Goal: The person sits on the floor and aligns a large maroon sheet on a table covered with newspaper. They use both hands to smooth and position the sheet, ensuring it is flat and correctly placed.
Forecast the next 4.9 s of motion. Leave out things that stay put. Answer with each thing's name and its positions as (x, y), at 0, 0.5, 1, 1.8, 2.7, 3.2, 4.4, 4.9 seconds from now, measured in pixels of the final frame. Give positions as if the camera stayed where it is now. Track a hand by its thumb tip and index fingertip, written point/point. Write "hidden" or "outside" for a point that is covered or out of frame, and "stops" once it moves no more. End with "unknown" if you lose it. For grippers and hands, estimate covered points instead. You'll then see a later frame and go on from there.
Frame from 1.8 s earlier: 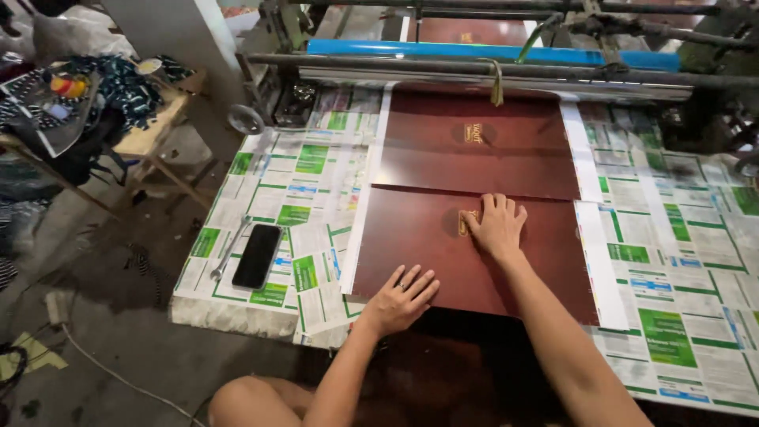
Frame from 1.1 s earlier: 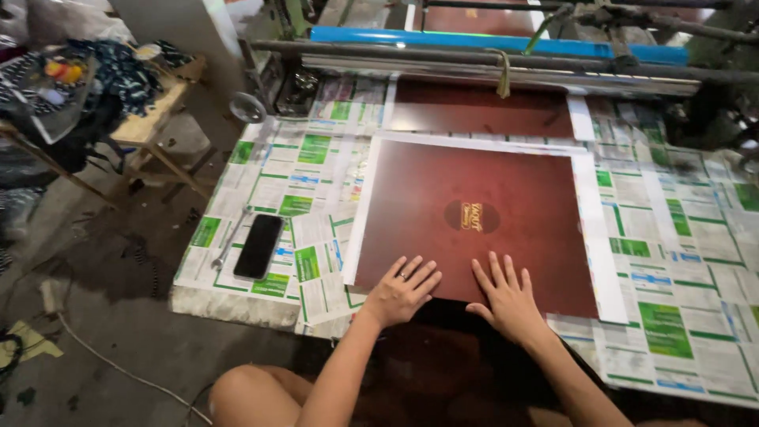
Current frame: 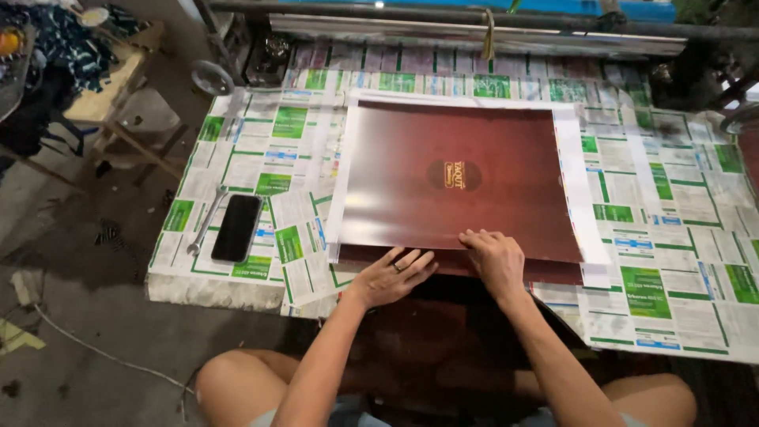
maroon sheet with gold logo: (454, 176) (456, 161) (462, 170) (454, 195) (451, 172) (444, 179) (471, 262) (487, 291)
stack of maroon sheets: (455, 202) (455, 202) (457, 187) (452, 203) (450, 187) (448, 192) (468, 287) (478, 306)
left hand: (413, 279)/(431, 262) (410, 283)/(428, 258) (408, 273)/(412, 231) (396, 263)/(408, 242) (369, 199)/(325, 183) (346, 195)/(329, 203) (381, 342)/(409, 333) (359, 332)/(396, 327)
right hand: (465, 248)/(462, 236) (470, 245)/(460, 226) (454, 274)/(456, 240) (471, 267)/(446, 246) (548, 208)/(588, 204) (547, 207)/(573, 226) (542, 383)/(542, 366) (607, 410)/(599, 399)

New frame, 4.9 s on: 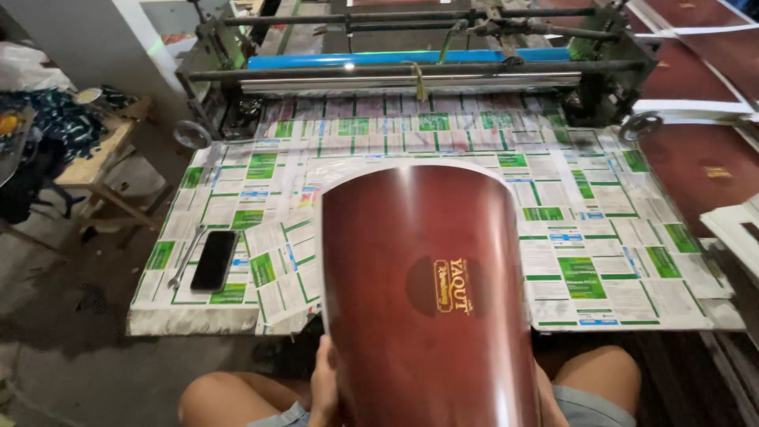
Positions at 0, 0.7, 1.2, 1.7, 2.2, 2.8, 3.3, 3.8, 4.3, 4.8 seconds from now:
maroon sheet with gold logo: (444, 287) (427, 309) (411, 213) (398, 165) (393, 175) (390, 156) (393, 132) (392, 108) (396, 102) hidden
stack of maroon sheets: (433, 297) (425, 321) (413, 221) (398, 162) (388, 178) (376, 174) stops
left hand: (333, 338)/(367, 331) (309, 341)/(314, 348) (298, 245)/(293, 246) (308, 210)/(292, 198) (366, 261)/(370, 243) (380, 277)/(385, 249) (380, 279)/(384, 254) (379, 280)/(384, 253) (379, 279)/(384, 257) (379, 270)/(402, 260)
right hand: (573, 393)/(567, 385) (575, 338)/(583, 337) (545, 227)/(553, 227) (494, 192)/(513, 178) (420, 249)/(419, 220) (424, 226)/(416, 206) (408, 210)/(415, 181) (407, 179)/(414, 152) (415, 270)/(414, 237) (435, 220)/(425, 200)

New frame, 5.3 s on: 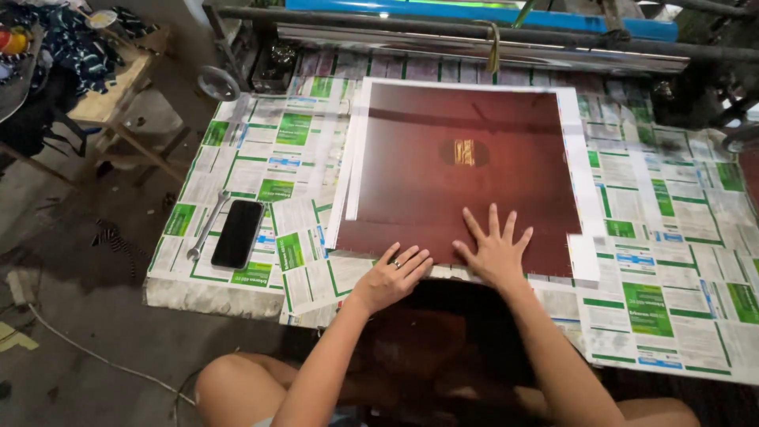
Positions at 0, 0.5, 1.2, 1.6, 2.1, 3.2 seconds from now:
maroon sheet with gold logo: (465, 153) (460, 97) (472, 75) (472, 75) hidden hidden
maroon sheet with gold logo: (455, 243) (455, 243) (455, 243) (457, 184) (464, 162) (462, 113)
right hand: (454, 245)/(467, 210) (451, 186)/(465, 153) (450, 284)/(452, 246) (463, 277)/(453, 247) (500, 232)/(484, 211) (455, 202)/(471, 168)

